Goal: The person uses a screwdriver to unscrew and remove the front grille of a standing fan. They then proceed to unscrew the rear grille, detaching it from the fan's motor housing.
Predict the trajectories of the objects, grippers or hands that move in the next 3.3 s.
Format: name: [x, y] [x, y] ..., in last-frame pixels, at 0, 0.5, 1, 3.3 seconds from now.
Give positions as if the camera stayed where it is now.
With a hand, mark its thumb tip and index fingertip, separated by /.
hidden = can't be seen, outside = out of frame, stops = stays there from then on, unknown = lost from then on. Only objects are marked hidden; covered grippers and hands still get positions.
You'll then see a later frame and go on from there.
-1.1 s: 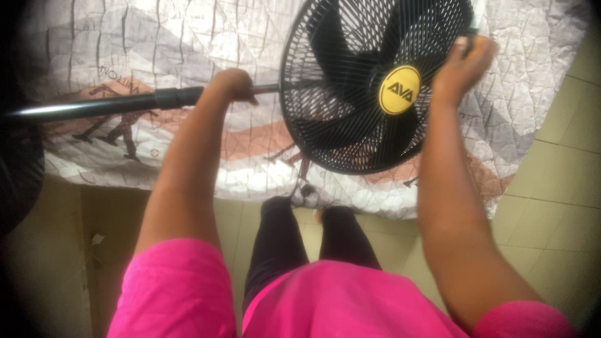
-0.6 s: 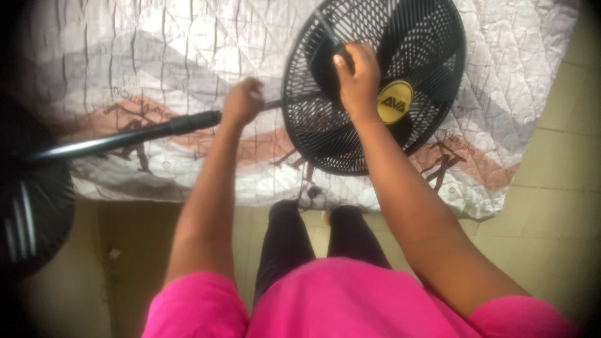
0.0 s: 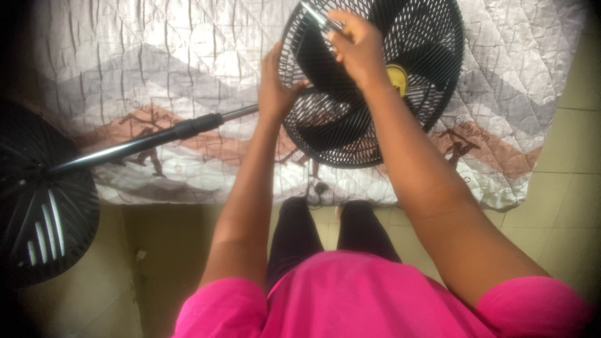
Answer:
screwdriver: [324, 21] [328, 5] [325, 4] hidden
right hand: [330, 35]/[329, 20] [319, 11]/[323, 2] [315, 11]/[321, 2] unknown

